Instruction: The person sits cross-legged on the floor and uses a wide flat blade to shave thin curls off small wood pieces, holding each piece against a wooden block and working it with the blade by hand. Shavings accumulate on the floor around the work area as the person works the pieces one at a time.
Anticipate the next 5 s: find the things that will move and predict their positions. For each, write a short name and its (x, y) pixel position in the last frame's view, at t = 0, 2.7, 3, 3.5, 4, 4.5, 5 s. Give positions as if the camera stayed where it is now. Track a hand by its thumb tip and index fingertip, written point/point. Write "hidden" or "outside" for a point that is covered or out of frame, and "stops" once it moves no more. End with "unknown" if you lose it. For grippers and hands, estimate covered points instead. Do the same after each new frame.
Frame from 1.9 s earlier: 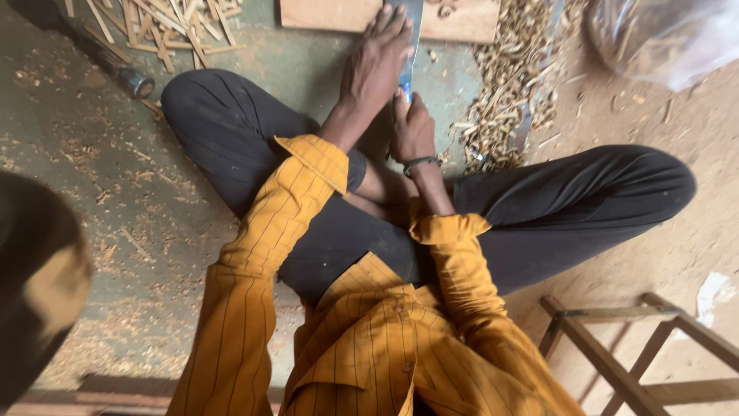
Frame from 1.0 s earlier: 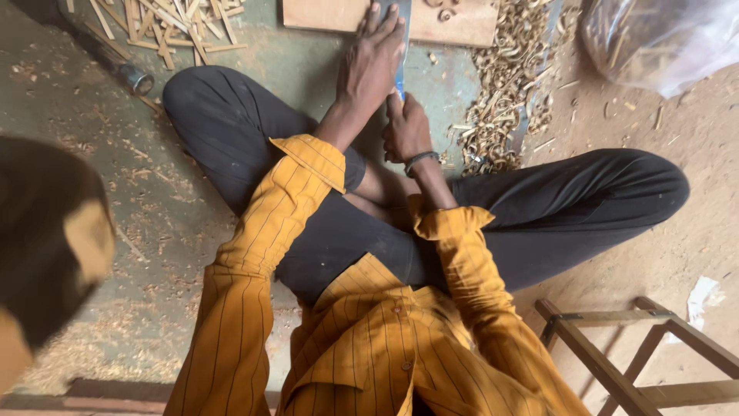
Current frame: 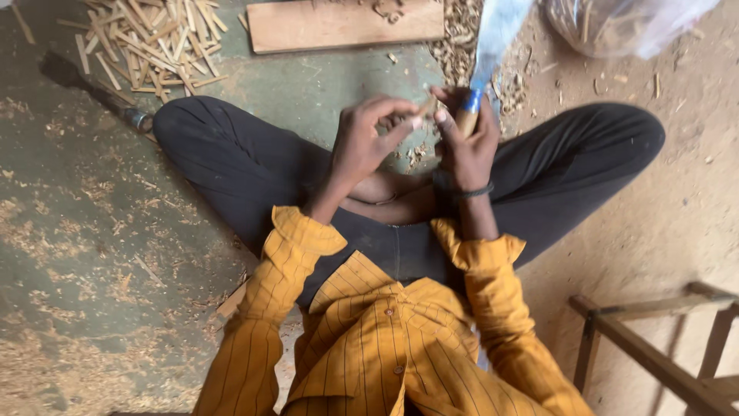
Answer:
wide flat scraper blade with blue collar and wooden handle: (485, 60) (484, 79) (440, 74) (412, 86) (415, 81) (414, 81) (364, 95)
small thin wood strip: (426, 109) hidden hidden hidden (329, 6) (341, 3) (340, 17)
right hand: (441, 115)/(454, 97) (448, 113)/(442, 119) (413, 120)/(415, 118) (404, 137)/(409, 118) (408, 136)/(409, 119) (415, 130)/(408, 119) (371, 135)/(378, 121)

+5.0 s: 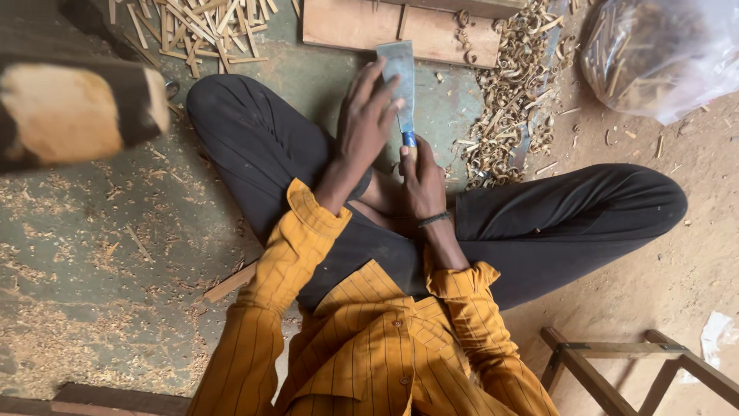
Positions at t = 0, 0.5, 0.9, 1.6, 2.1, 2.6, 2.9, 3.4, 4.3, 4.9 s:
wide flat scraper blade with blue collar and wooden handle: (405, 107) (400, 106) (399, 104) (390, 103) (395, 99) (400, 70) (399, 67) (397, 69) (458, 110) (496, 92)
left hand: (398, 101)/(395, 74) (403, 114)/(398, 81) (405, 98)/(402, 68) (389, 108)/(376, 88) (400, 106)/(406, 126) (408, 64)/(414, 88) (407, 62)/(418, 90) (409, 53)/(414, 87) (414, 42)/(390, 41) outside
right hand: (405, 149)/(412, 135) (401, 147)/(408, 134) (397, 137)/(402, 141) (392, 139)/(395, 148) (396, 141)/(405, 133) (391, 108)/(406, 102) (390, 94)/(412, 77) (388, 88)/(389, 87) (451, 144)/(437, 164) (464, 126)/(465, 135)

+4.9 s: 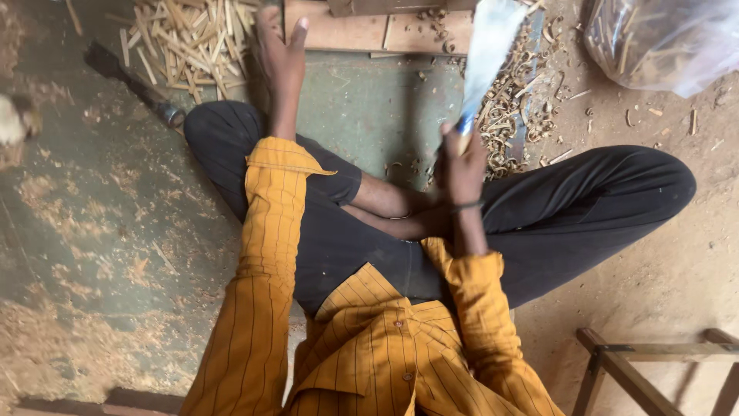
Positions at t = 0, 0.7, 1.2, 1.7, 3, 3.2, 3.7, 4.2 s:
wide flat scraper blade with blue collar and wooden handle: (477, 83) (494, 7) (500, 18) (518, 9) outside (585, 18) (594, 70) (581, 75)
flat pinkish wooden board: (379, 31) (384, 34) (382, 43) (383, 50) stops
left hand: (307, 13)/outside (309, 33)/(284, 11) (306, 46)/(287, 27) (360, 2)/outside (358, 69)/(355, 64) (400, 48)/(398, 30) (402, 52)/(406, 11) (390, 51)/(398, 9)
right hand: (448, 121)/(451, 130) (468, 22)/outside (472, 32)/(486, 16) (489, 14)/(502, 2) (519, 4)/outside (550, 39)/(548, 24) (548, 100)/(539, 96) (542, 100)/(531, 96)

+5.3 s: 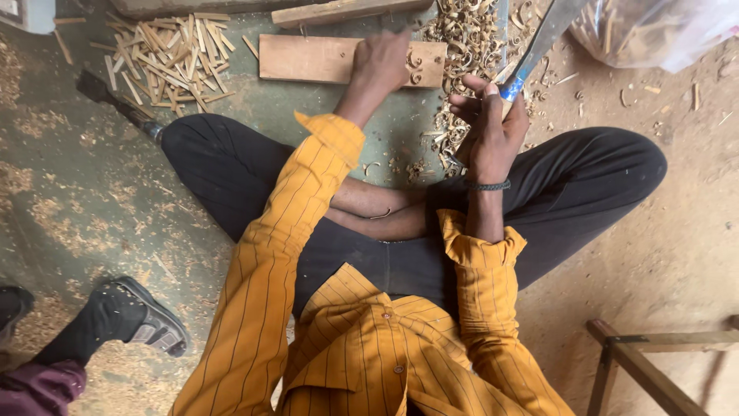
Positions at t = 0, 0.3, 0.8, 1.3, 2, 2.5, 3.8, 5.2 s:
wide flat scraper blade with blue collar and wooden handle: (531, 55) (538, 62) (537, 60) (530, 47) (516, 38) (446, 5) outside outside
flat pinkish wooden board: (352, 60) (352, 60) (352, 60) (346, 48) (342, 38) (335, 37) (338, 37) (329, 39)
left hand: (391, 59)/(414, 25) (394, 63)/(408, 19) (429, 63)/(441, 24) (334, 71)/(325, 48) (360, 64)/(347, 23) (342, 55)/(318, 33) (346, 77)/(340, 56) (368, 48)/(360, 43)
right hand: (498, 88)/(489, 84) (502, 90)/(492, 85) (500, 90)/(491, 85) (492, 86)/(484, 81) (471, 73)/(476, 67) (402, 42)/(438, 18) (416, 45)/(445, 28) (466, 29)/(483, 19)

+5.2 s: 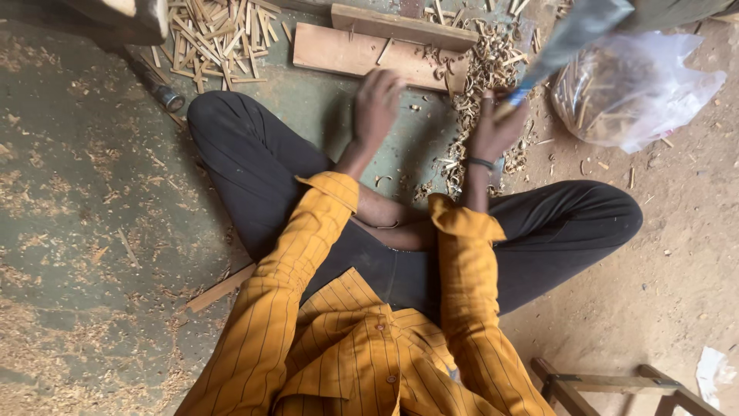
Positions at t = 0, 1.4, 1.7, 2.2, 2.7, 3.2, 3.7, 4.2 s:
wide flat scraper blade with blue collar and wooden handle: (545, 64) (553, 113) (530, 109) (468, 121) (454, 132) (394, 132) (388, 126) (387, 103)
small thin wood strip: (383, 51) (394, 48) (401, 48) (393, 54) (390, 52) (389, 57) (389, 57) hidden
left hand: (406, 76)/(398, 70) (401, 55)/(403, 39) (405, 51)/(401, 41) (387, 68)/(386, 53) (407, 66)/(401, 51) (381, 104)/(385, 82) (395, 131)/(397, 110) (395, 105)/(401, 82)
right hand: (491, 82)/(507, 78) (497, 139)/(505, 140) (484, 138)/(491, 140) (452, 169)/(456, 156) (437, 176)/(447, 159) (394, 169)/(410, 138) (386, 163)/(400, 134) (383, 137)/(400, 111)

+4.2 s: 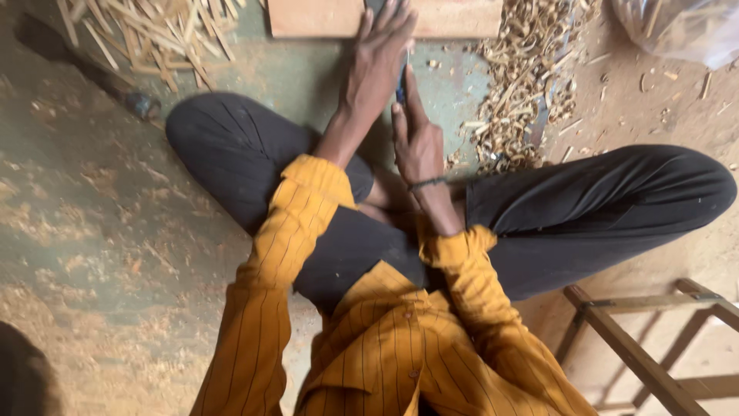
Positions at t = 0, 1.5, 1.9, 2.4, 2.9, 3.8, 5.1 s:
wide flat scraper blade with blue collar and wooden handle: (400, 60) (457, 100) (446, 105) (402, 66) (393, 53) (456, 106) (398, 76)
left hand: (407, 49)/(413, 17) outside outside (404, 64)/(399, 31) (390, 53)/(396, 21) outside (404, 73)/(404, 44)
right hand: (399, 105)/(417, 67) (450, 144)/(468, 109) (440, 146)/(459, 108) (403, 105)/(417, 63) (388, 100)/(406, 61) (449, 148)/(468, 112) (397, 123)/(413, 84)

